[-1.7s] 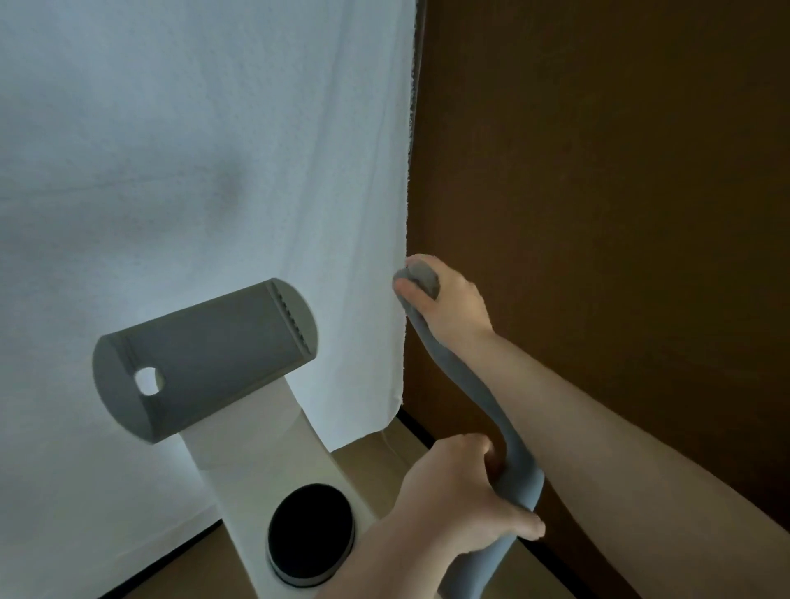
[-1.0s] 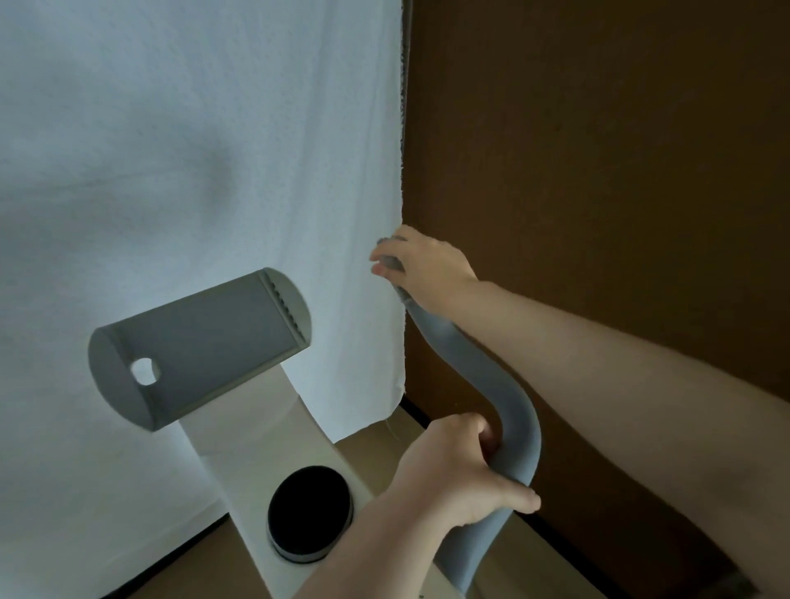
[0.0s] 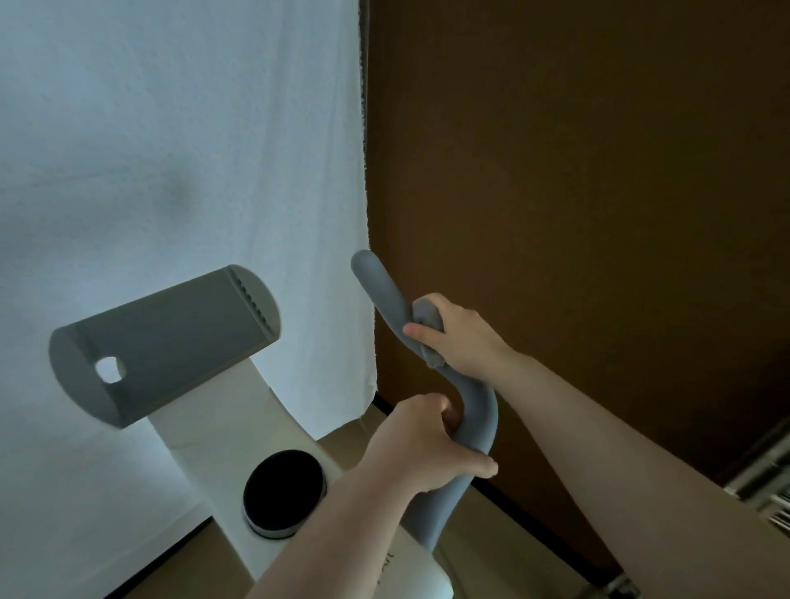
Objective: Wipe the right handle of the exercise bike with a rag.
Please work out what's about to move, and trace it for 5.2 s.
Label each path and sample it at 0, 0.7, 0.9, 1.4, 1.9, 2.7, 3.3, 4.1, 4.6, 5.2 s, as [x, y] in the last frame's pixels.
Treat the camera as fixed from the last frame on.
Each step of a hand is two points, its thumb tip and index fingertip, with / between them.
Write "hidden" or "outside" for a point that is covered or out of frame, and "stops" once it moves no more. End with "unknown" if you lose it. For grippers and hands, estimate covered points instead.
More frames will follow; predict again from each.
gray rag: [427, 320] [477, 366] [480, 374] [490, 397] [491, 401] [488, 420] [479, 449] [496, 460] [483, 466] [493, 444]
left hand: [497, 461]/[464, 432] [497, 463]/[466, 439] [495, 468]/[466, 443] [489, 467]/[466, 439] [489, 482]/[468, 433] [473, 497]/[452, 463] [407, 459]/[427, 455] [417, 464]/[430, 458] [419, 461]/[431, 453] [421, 464]/[436, 458]
right hand: [405, 323]/[412, 306] [462, 355]/[481, 350] [462, 367]/[486, 354] [469, 390]/[490, 374] [470, 397]/[495, 386] [453, 425]/[500, 396] [447, 443]/[519, 419] [456, 442]/[481, 439] [452, 443]/[466, 448] [458, 427]/[496, 411]

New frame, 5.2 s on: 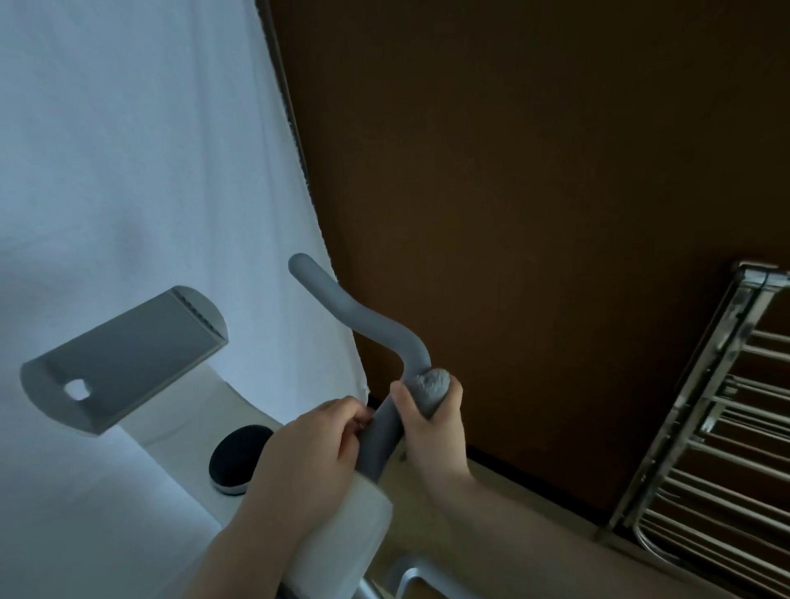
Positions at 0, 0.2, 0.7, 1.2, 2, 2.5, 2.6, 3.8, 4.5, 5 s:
gray rag: [427, 390] [429, 363] [434, 375] [418, 340] [442, 342] [427, 342] [415, 327] [373, 317] [372, 314] [370, 323]
left hand: [359, 414]/[374, 408] [364, 417]/[372, 415] [399, 380]/[399, 385] [395, 373]/[393, 383] [391, 376]/[395, 383] [393, 376]/[394, 388] [392, 375]/[395, 385] [390, 371]/[390, 390] [392, 374]/[389, 394] [393, 376]/[390, 397]
right hand: [392, 381]/[429, 364] [399, 357]/[430, 335] [408, 369]/[425, 337] [395, 333]/[410, 314] [414, 335]/[419, 340] [400, 347]/[406, 321] [392, 332]/[394, 313] [361, 339]/[355, 290] [360, 336]/[366, 297] [361, 344]/[359, 297]

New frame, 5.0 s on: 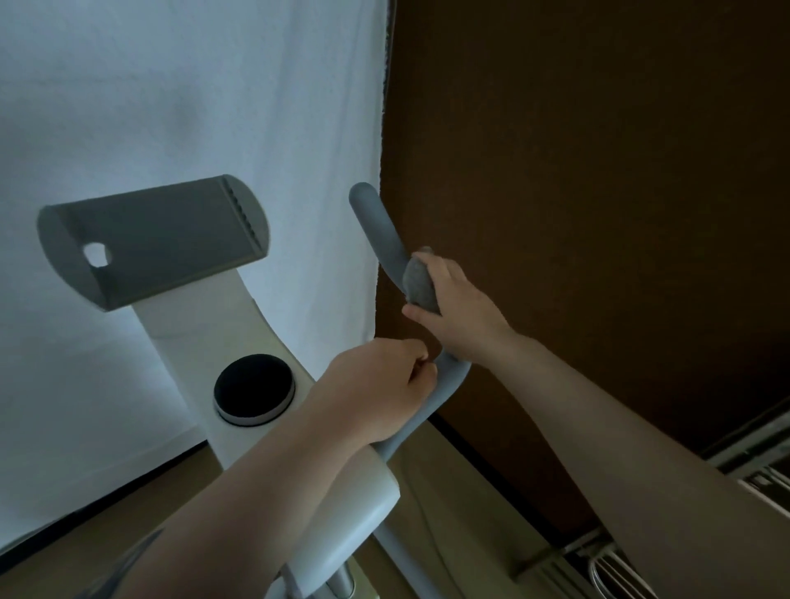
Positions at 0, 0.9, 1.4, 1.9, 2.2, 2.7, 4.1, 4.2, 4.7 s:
gray rag: [420, 285] [399, 251] [390, 225] [399, 231] [413, 262] [445, 290] [470, 326] [471, 340] [469, 309]
right hand: [403, 304]/[415, 253] [376, 272]/[398, 209] [364, 236]/[384, 204] [374, 245]/[387, 232] [392, 267]/[412, 248] [417, 290]/[443, 276] [447, 317]/[476, 308] [449, 330]/[483, 316] [446, 302]/[472, 297]

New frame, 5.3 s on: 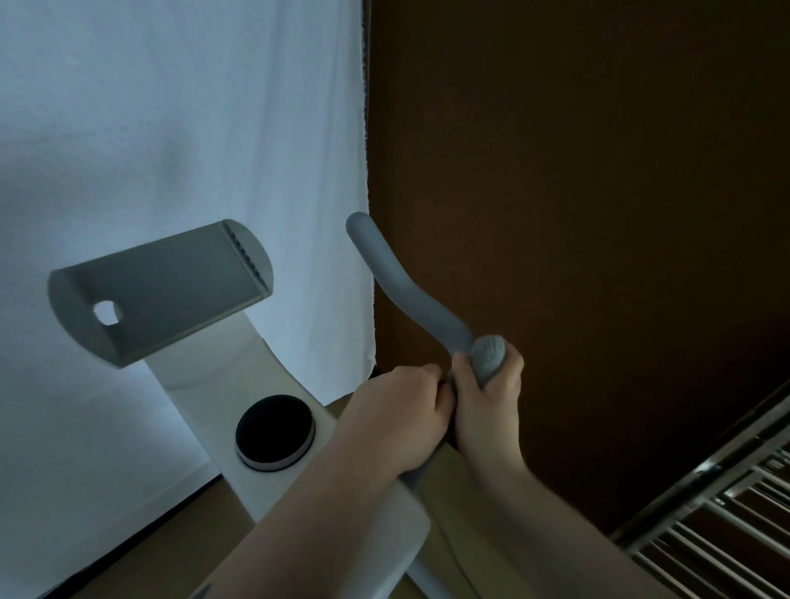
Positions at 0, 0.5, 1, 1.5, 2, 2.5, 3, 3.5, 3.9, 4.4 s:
gray rag: [486, 358] [491, 354] [490, 335] [491, 373] [466, 418] [451, 443] [451, 444] [374, 489] [336, 544] [331, 485]
left hand: [454, 376]/[440, 401] [456, 375]/[441, 400] [454, 380]/[439, 398] [472, 397]/[450, 397] [444, 437]/[412, 428] [437, 440]/[421, 429] [396, 415]/[416, 405] [313, 516]/[317, 496] [281, 518]/[297, 476] [265, 510]/[250, 467]
right hand: [455, 352]/[492, 334] [460, 349]/[489, 344] [465, 329]/[486, 328] [459, 364]/[491, 350] [437, 399]/[460, 412] [420, 421]/[439, 431] [431, 424]/[433, 445] [329, 522]/[364, 450] [300, 586]/[298, 500] [295, 504]/[301, 446]

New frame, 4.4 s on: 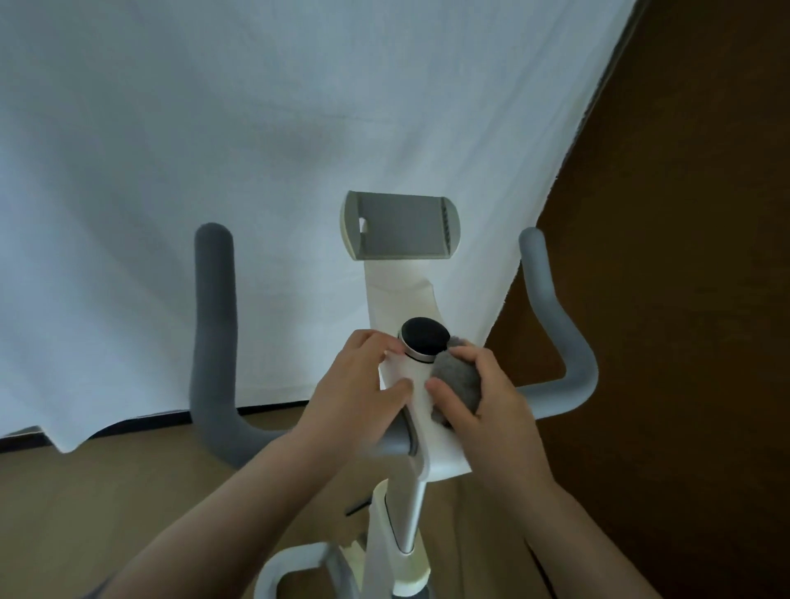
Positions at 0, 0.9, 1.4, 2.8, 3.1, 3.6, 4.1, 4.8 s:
gray rag: [454, 382] [431, 323] [439, 355] [439, 400] [430, 418] [464, 397] [368, 432] [310, 415]
left hand: [406, 376]/[408, 347] [417, 351]/[411, 315] [426, 373]/[405, 314] [411, 390]/[416, 377] [405, 395]/[411, 382] [403, 392]/[408, 370] [344, 459]/[349, 441] [247, 396]/[255, 421]
right hand: [430, 378]/[444, 350] [415, 322]/[412, 300] [418, 357]/[415, 324] [416, 394]/[425, 344] [411, 410]/[411, 377] [453, 386]/[463, 354] [355, 432]/[375, 393] [297, 409]/[320, 384]

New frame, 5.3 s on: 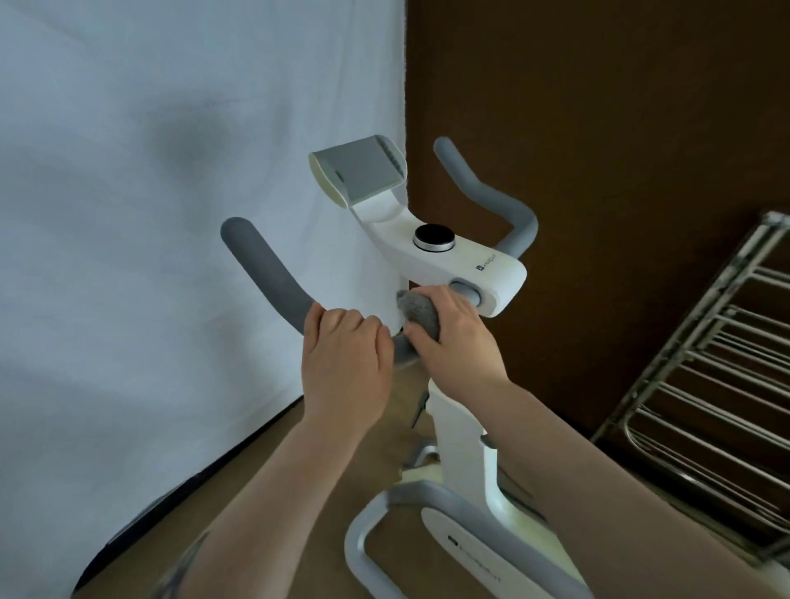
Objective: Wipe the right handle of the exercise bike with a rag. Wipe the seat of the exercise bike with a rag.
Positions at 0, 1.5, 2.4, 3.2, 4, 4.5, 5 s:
gray rag: [420, 315] outside outside outside outside outside outside
left hand: [377, 322]/[374, 351] outside outside outside outside outside outside
right hand: [408, 319]/[412, 295] outside outside outside outside outside outside

